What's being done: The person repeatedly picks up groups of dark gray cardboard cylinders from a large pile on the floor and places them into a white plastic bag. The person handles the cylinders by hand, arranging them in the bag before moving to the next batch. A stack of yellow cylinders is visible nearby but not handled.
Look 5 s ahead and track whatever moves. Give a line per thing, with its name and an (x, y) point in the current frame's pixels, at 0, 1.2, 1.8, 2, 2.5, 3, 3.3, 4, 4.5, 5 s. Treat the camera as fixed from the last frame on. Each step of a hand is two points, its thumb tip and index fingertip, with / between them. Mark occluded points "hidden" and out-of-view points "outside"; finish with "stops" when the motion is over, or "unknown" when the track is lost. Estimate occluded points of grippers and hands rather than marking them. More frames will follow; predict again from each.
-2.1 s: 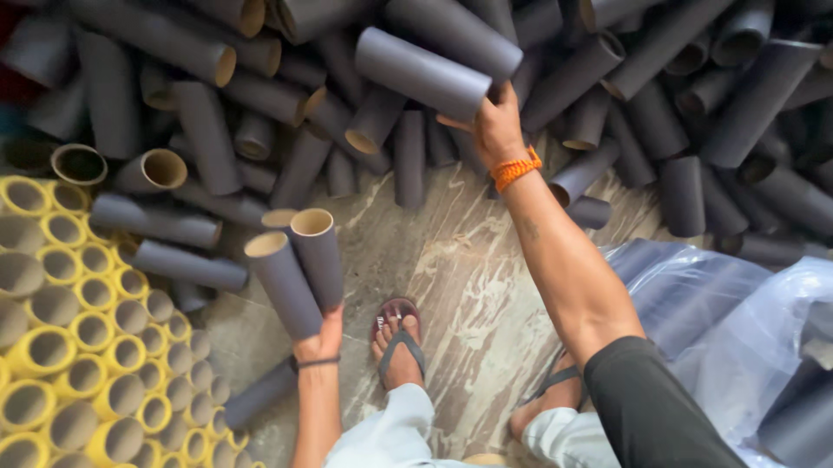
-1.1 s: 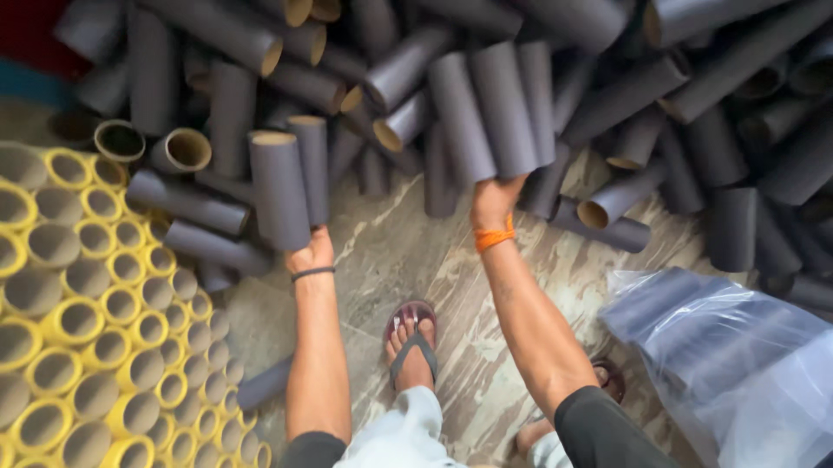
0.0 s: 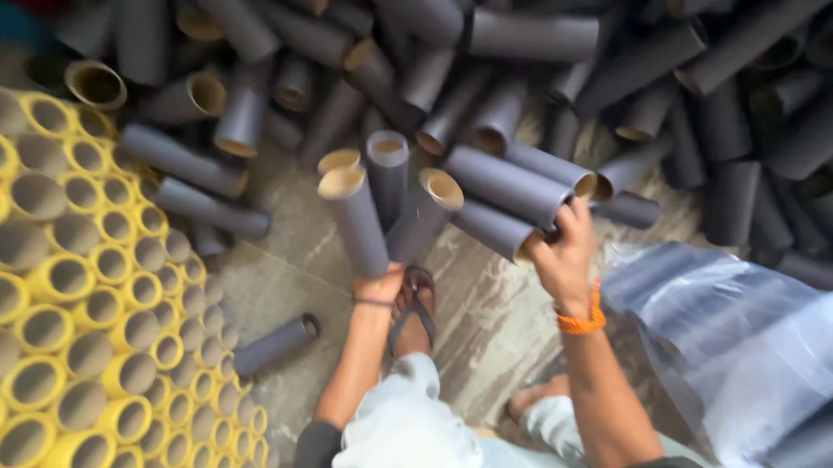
translucent white plastic bag: (735, 338) (735, 338) (735, 338) (735, 338) (802, 421) outside (825, 456) outside outside outside
bunch of gray cardboard tubes: (384, 208) outside outside outside stops
bunch of gray cardboard tubes: (518, 195) outside outside outside outside outside outside outside outside outside
left hand: (346, 250)/(357, 234) outside outside outside outside outside outside outside outside outside
right hand: (531, 239)/(535, 207) outside outside outside outside outside outside outside outside outside

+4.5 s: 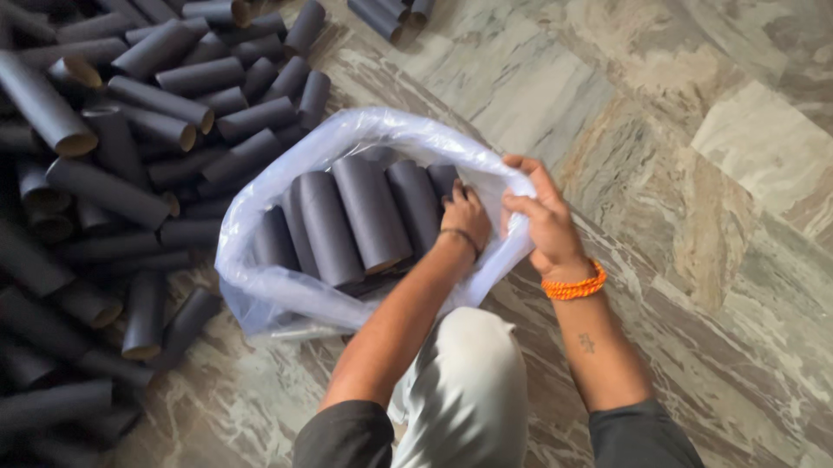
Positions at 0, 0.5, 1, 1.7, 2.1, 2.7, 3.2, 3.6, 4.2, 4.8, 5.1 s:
translucent white plastic bag: (371, 221) (375, 223) (369, 230) (370, 203) (403, 210) stops
bunch of gray cardboard tubes: hidden hidden hidden hidden hidden (248, 349) (218, 441) outside outside outside outside
bunch of gray cardboard tubes: hidden hidden hidden hidden hidden (330, 425) (153, 305) (208, 287) (261, 379) (204, 380) (130, 420)
left hand: (481, 222)/(474, 197) (444, 242)/(454, 219) (290, 234)/(243, 210) (178, 248)/(179, 234) (144, 379)/(114, 352) (254, 384)/(241, 351) outside/(237, 443) outside outside outside outside
right hand: (509, 196)/(507, 160) (520, 191)/(521, 158) (380, 276)/(357, 234) (233, 302)/(216, 285) (242, 354)/(248, 342) (349, 421)/(333, 401) (166, 353)/(150, 329) (225, 285)/(219, 299) (270, 366)/(268, 374) (222, 384)/(205, 398) (170, 408)/(160, 418)

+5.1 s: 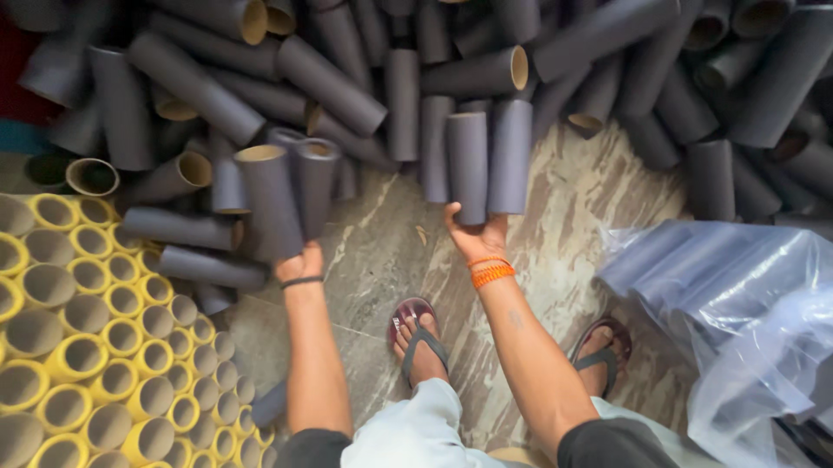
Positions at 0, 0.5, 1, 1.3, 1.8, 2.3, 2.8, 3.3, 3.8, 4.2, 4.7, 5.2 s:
translucent white plastic bag: (735, 325) (735, 325) (735, 325) (735, 325) (735, 325) (735, 325) (735, 325) (735, 325) (735, 325) (737, 303) (825, 305) (804, 311)
bunch of gray cardboard tubes: (289, 192) (310, 176) (345, 203) (356, 223) (357, 309) (372, 275) (633, 338) outside outside stops
bunch of gray cardboard tubes: (476, 156) (517, 204) (395, 57) (532, 149) (489, 363) (576, 324) outside outside outside stops
left hand: (270, 226)/(269, 213) (305, 206)/(309, 193) (337, 234)/(344, 220) (337, 260)/(343, 245) (347, 327)/(346, 312) (377, 288)/(381, 269) (606, 406)/(636, 396) outside outside outside outside outside
right hand: (504, 195)/(488, 186) (535, 244)/(535, 223) (426, 129)/(434, 122) (560, 209)/(576, 178) (498, 396)/(506, 367) (546, 339)/(532, 324) outside outside outside outside outside outside

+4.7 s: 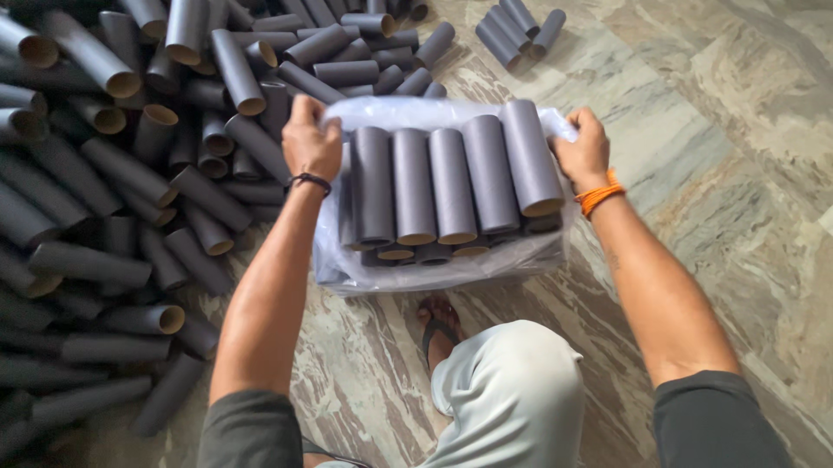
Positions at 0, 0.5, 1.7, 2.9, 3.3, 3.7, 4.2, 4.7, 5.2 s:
translucent white plastic bag: (442, 202) (431, 218) (428, 203) (452, 187) (455, 159) (398, 218) stops
bunch of gray cardboard tubes: hidden hidden hidden hidden hidden hidden (167, 442) (119, 406) (164, 327)
left hand: (333, 123)/(317, 118) (302, 233)/(307, 217) (543, 213)/(551, 189) (263, 161)/(231, 124) (275, 157)/(229, 112) outside outside outside outside
right hand: (554, 129)/(567, 126) (578, 205)/(573, 192) (636, 195)/(636, 162) (390, 214)/(363, 198) (341, 240)/(320, 179) (195, 378)/(130, 356) (197, 398)/(169, 430) (178, 408)/(140, 411) (189, 308)/(185, 301)

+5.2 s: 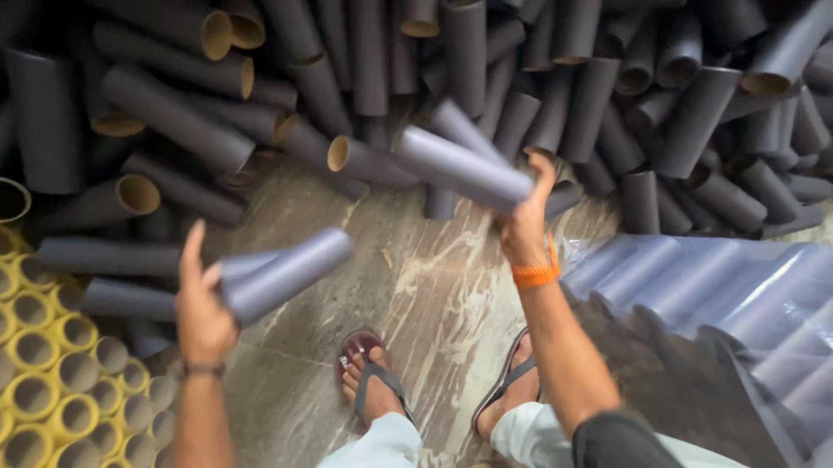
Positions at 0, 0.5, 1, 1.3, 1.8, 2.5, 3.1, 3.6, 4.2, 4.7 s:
translucent white plastic bag: (716, 338) (716, 338) (716, 338) (716, 338) (716, 338) (716, 338) (716, 338) (716, 338) (728, 334) (753, 351)
bunch of gray cardboard tubes: (280, 276) (339, 234) (384, 222) (372, 245) (179, 197) (389, 351) hidden outside outside outside
bunch of gray cardboard tubes: (466, 162) (518, 149) (589, 95) (539, 195) (491, 175) (491, 283) outside outside outside outside
left hand: (228, 291)/(205, 232) (284, 239)/(286, 210) (337, 233)/(335, 215) (329, 265)/(329, 250) (207, 243)/(203, 223) (383, 304)/(393, 300) outside outside outside outside
right hand: (508, 183)/(507, 167) (536, 191)/(520, 175) (603, 135)/(592, 124) (510, 219)/(521, 200) (496, 224)/(509, 207) (474, 293)/(467, 291) outside outside outside outside

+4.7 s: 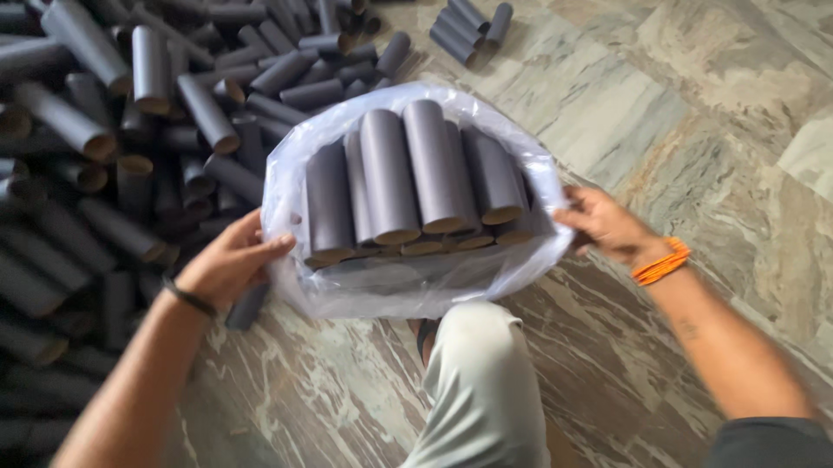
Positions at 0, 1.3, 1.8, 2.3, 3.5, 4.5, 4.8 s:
translucent white plastic bag: (416, 205) (459, 169) (423, 199) stops
bunch of gray cardboard tubes: hidden hidden hidden (59, 426) outside outside outside
bunch of gray cardboard tubes: hidden hidden hidden (84, 265) (302, 315) (314, 316) (307, 324)
left hand: (275, 230)/(283, 216) (461, 223)/(467, 175) (120, 408)/(71, 414) (125, 402)/(61, 397) outside outside outside
right hand: (562, 203)/(556, 191) (517, 191)/(514, 149) (113, 311)/(75, 269) (114, 296)/(98, 240) (333, 310)/(346, 276) (344, 299)/(341, 290) (328, 320)/(320, 326)

